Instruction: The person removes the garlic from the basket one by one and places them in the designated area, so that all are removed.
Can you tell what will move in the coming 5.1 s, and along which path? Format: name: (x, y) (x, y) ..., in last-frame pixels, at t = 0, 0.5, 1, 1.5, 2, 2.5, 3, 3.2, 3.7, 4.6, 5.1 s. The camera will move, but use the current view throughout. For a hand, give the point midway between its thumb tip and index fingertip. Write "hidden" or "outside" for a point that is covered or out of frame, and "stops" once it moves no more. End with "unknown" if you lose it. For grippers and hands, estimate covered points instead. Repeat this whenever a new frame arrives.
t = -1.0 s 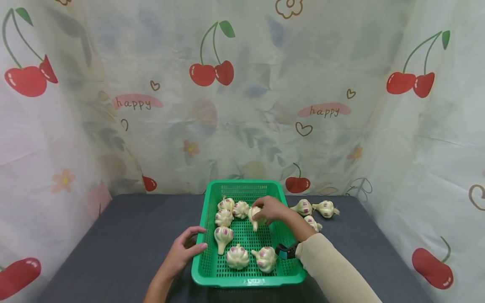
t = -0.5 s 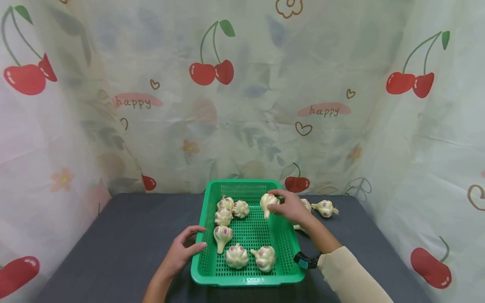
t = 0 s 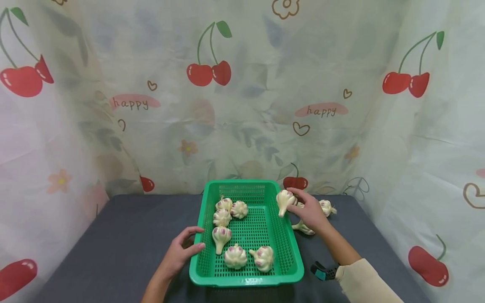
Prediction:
white garlic bulb with purple streaks: (285, 200) (299, 204) (316, 207) (331, 215) (341, 221) (338, 223) (336, 224) stops
right hand: (286, 195) (299, 200) (315, 205) (332, 211) (340, 216) (338, 220) (335, 221) (334, 221) (336, 219) (323, 194) (302, 184)

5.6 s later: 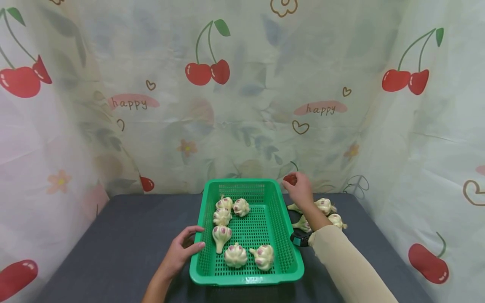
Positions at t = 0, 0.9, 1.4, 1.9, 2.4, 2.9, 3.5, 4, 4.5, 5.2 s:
white garlic bulb with purple streaks: (241, 207) (241, 207) (239, 207) (242, 213) (245, 215) (248, 210) (266, 195) (296, 188) (315, 189) (342, 197)
right hand: (283, 178) (248, 188) (236, 202) (238, 210) (242, 209) (246, 206) (264, 190) (293, 183) (312, 185) (338, 192)

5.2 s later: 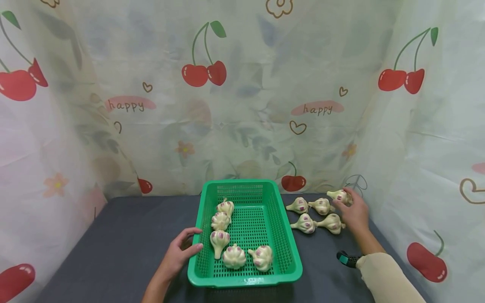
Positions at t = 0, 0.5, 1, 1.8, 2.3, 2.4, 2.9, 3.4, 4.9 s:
white garlic bulb with purple streaks: (340, 197) (350, 207) (351, 214) (341, 212) stops
right hand: (336, 192) (345, 203) (349, 210) (350, 204) (347, 194) (346, 190) (324, 178) (294, 174) (244, 227)

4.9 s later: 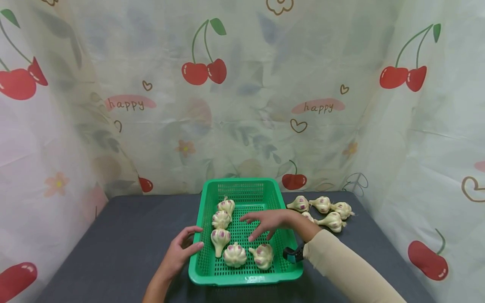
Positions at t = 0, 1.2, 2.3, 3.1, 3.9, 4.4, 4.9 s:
white garlic bulb with purple streaks: (262, 257) (264, 261) (261, 243) (274, 214) (316, 199) (339, 203) (355, 213)
right hand: (244, 226) (256, 254) (256, 233) (274, 205) (317, 194) (338, 200) (355, 208)

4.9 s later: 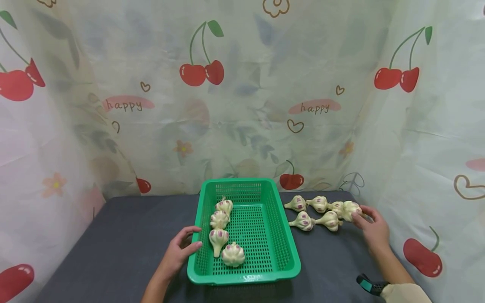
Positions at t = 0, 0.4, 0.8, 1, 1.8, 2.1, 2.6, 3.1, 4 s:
white garlic bulb with purple streaks: (351, 211) (355, 219) (352, 224) stops
right hand: (352, 207) (357, 214) (354, 219) (353, 220) (356, 215) (353, 202) (324, 183) (292, 177) (246, 193)

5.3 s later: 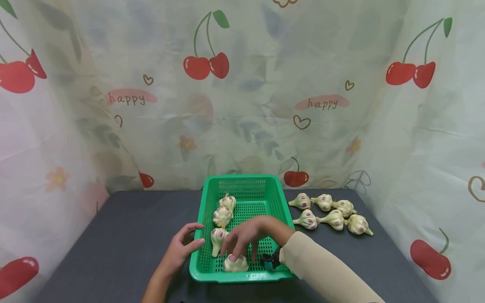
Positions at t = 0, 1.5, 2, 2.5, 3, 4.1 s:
white garlic bulb with purple streaks: (236, 263) (239, 237) (250, 216) (269, 200) (292, 201) (308, 232)
right hand: (228, 253) (238, 229) (251, 209) (270, 194) (291, 195) (307, 224)

